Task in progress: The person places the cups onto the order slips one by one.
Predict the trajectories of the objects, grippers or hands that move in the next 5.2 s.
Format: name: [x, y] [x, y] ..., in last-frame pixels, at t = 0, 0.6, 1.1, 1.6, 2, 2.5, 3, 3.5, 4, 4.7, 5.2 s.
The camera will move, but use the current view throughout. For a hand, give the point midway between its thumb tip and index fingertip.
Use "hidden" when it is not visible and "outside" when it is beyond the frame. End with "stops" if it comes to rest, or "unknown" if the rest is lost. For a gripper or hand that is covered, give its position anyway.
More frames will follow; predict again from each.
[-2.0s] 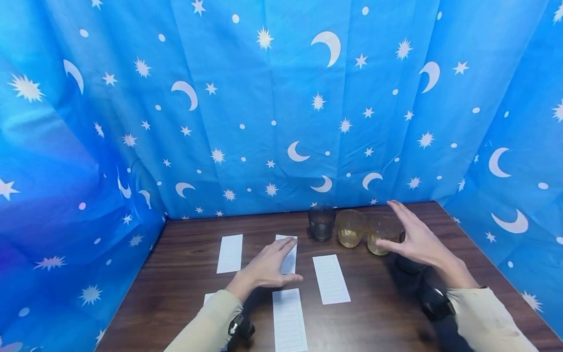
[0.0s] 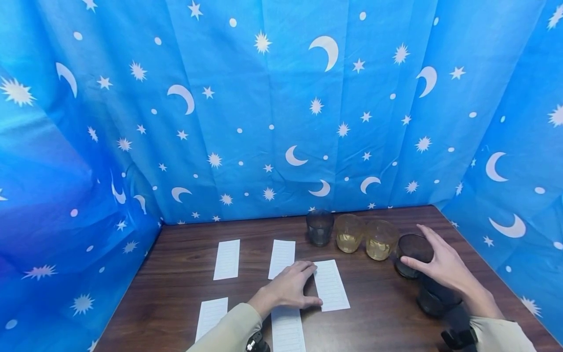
smoky gray glass cup: [413, 255] [413, 255] [412, 255] [411, 256] [412, 255] [410, 253] [404, 251] [386, 251] [370, 250] [351, 253] [343, 255]
right hand: [413, 239] [414, 240] [417, 243] [414, 248] [414, 244] [411, 240] [402, 239] [384, 240] [369, 240] [350, 244] [341, 247]

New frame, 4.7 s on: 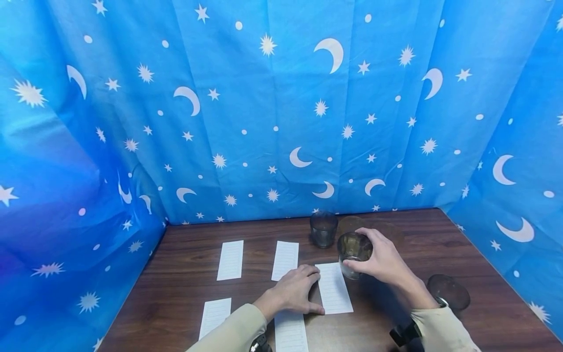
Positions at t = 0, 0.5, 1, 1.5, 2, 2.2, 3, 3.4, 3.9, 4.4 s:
smoky gray glass cup: [355, 255] [346, 258] [341, 261] [338, 266] [336, 268] [334, 269] stops
right hand: [354, 246] [345, 249] [340, 253] [336, 257] [335, 259] [334, 260] stops

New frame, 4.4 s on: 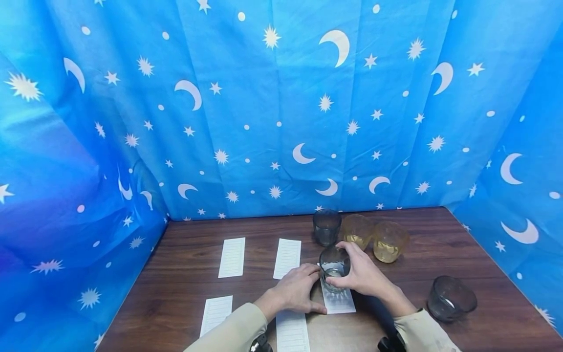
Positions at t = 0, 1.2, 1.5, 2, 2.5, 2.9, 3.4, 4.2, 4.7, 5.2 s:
left hand: [329, 290] [327, 286] [318, 280] [300, 267] [292, 264] [292, 262] [289, 261] stops
right hand: [335, 262] [336, 262] [338, 259] [355, 249] [385, 244] [403, 239] [417, 243] [426, 259] [431, 262] [434, 270]

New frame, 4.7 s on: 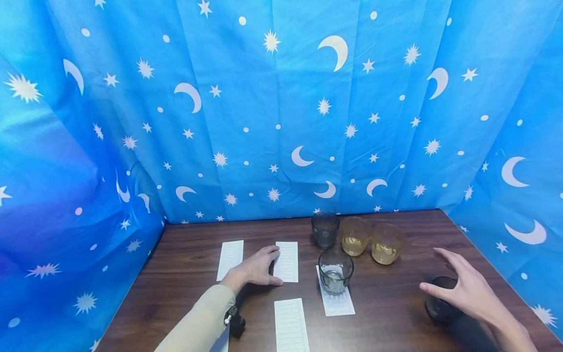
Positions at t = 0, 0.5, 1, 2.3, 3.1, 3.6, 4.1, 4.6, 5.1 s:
smoky gray glass cup: [446, 300] [446, 300] [449, 299] [421, 266] [400, 248] [375, 236] [352, 231] [329, 229] [312, 228]
right hand: [429, 265] [432, 274] [429, 283] [405, 256] [383, 238] [361, 230] [339, 224] [317, 222] [300, 222]

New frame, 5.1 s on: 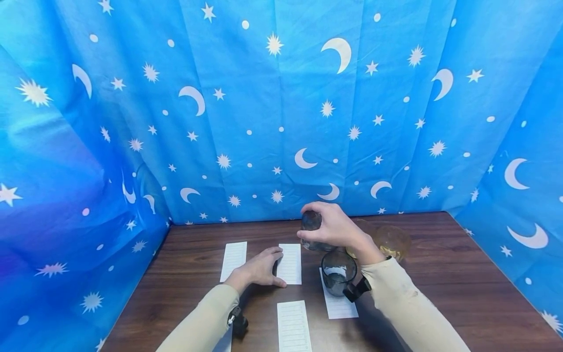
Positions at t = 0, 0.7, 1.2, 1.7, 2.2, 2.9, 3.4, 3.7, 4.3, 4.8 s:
smoky gray glass cup: [314, 230] [296, 233] [288, 238] [285, 243] [285, 246] [286, 255] [285, 258] [285, 259] [285, 261] [285, 263]
right hand: [303, 223] [286, 226] [279, 231] [276, 236] [278, 239] [281, 248] [279, 252] [279, 253] [279, 255] [278, 259]

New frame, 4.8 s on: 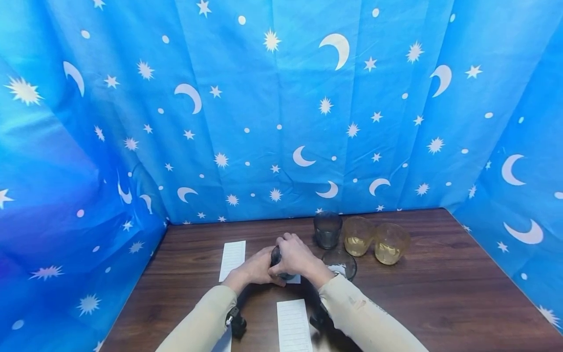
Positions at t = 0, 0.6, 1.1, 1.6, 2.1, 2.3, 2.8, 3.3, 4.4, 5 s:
left hand: [291, 266] [290, 266] [290, 267] [290, 266] [289, 269] [289, 269] [289, 270] [281, 269] [248, 263] [240, 261]
right hand: [277, 258] [276, 258] [279, 248] [297, 233] [313, 223] [318, 220] [327, 217] [329, 218] [332, 219] [327, 218]

